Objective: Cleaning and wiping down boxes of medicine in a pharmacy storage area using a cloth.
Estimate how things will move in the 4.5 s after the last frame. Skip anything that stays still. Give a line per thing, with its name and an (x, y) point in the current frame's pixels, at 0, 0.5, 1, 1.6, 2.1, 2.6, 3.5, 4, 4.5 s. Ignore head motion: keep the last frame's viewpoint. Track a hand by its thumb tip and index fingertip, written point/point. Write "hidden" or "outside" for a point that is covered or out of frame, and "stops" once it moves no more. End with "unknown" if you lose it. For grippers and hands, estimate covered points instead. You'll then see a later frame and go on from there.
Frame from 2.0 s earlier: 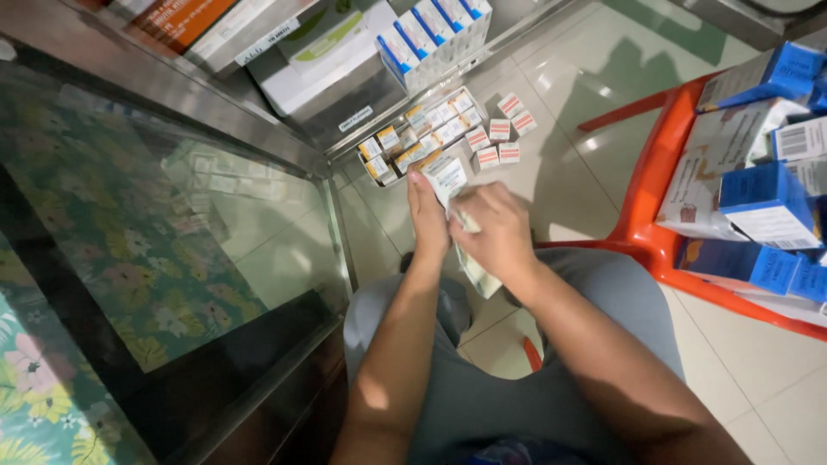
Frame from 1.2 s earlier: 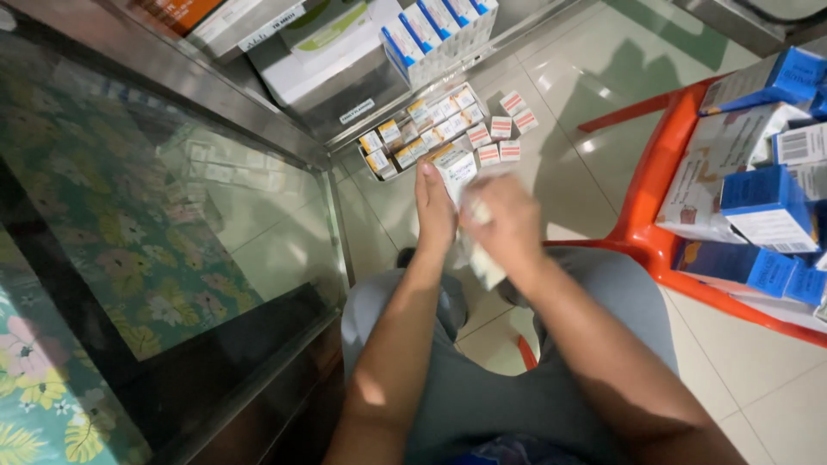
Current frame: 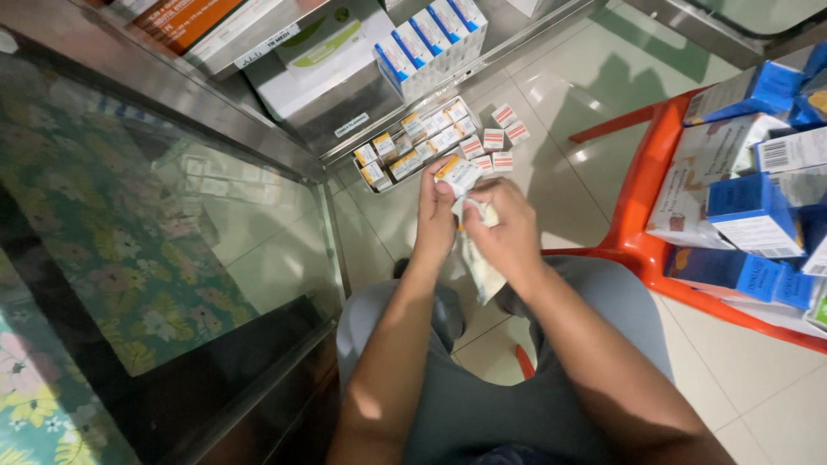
white and orange medicine box: (456, 181) (479, 179) (471, 189) (471, 175) (466, 196) (465, 200) (447, 187) (457, 188) (444, 185)
pale cream cleaning cloth: (479, 258) (521, 228) (508, 254) (515, 252) (488, 244) (502, 242) (486, 273) (506, 253) (482, 274)
left hand: (442, 188)/(450, 159) (492, 206)/(466, 163) (482, 205)/(479, 169) (471, 196)/(458, 161) (453, 174)/(466, 165) (446, 175)/(461, 169) (414, 169)/(445, 162) (438, 169)/(435, 165) (399, 166)/(417, 150)
right hand: (470, 200)/(476, 191) (517, 174)/(522, 170) (482, 202)/(489, 188) (490, 196)/(495, 186) (477, 188)/(484, 179) (483, 187)/(489, 180) (458, 228)/(464, 219) (496, 203)/(498, 198) (454, 226)/(465, 216)

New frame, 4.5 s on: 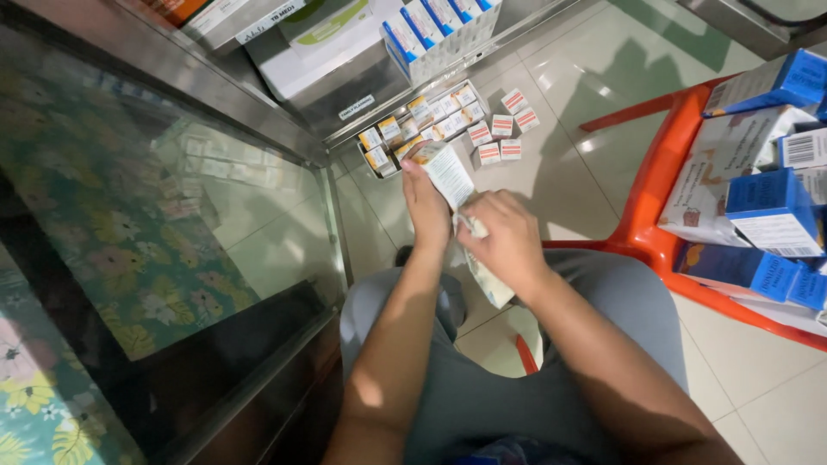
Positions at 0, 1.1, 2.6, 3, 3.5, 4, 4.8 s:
white and orange medicine box: (448, 177) (462, 175) (460, 177) (469, 192) (459, 190) (450, 179) (456, 179)
pale cream cleaning cloth: (485, 269) (485, 255) (480, 251) (489, 236) (487, 254) (482, 252) (483, 248)
left hand: (404, 155)/(422, 139) (431, 155)/(442, 145) (453, 171)/(461, 160) (459, 172)/(470, 164) (440, 159)/(444, 159) (412, 148)/(447, 145) (422, 159)/(456, 146)
right hand: (457, 219)/(469, 209) (471, 202)/(477, 195) (471, 194)/(476, 189) (481, 184)/(489, 180) (478, 200)/(484, 193) (469, 198)/(475, 195) (469, 194)/(475, 190)

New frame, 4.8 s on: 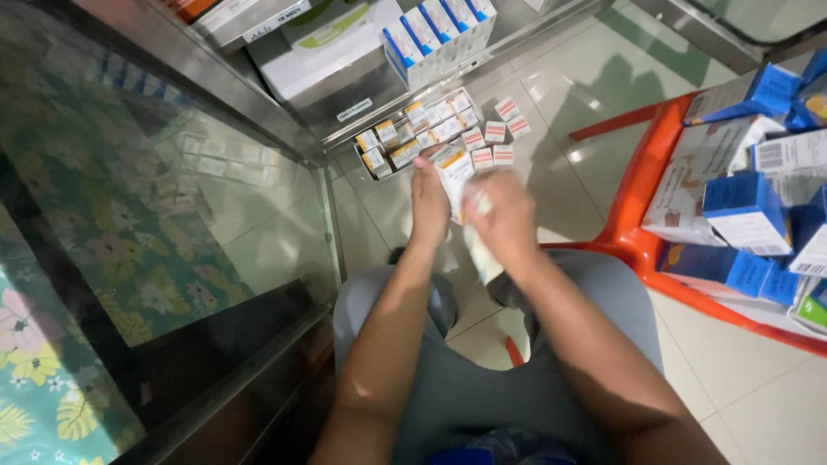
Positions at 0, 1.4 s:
white and orange medicine box: (454, 180) (487, 157)
pale cream cleaning cloth: (479, 248) (516, 254)
left hand: (420, 160)/(453, 148) (467, 146)/(477, 128)
right hand: (466, 194)/(471, 191) (507, 185)/(513, 175)

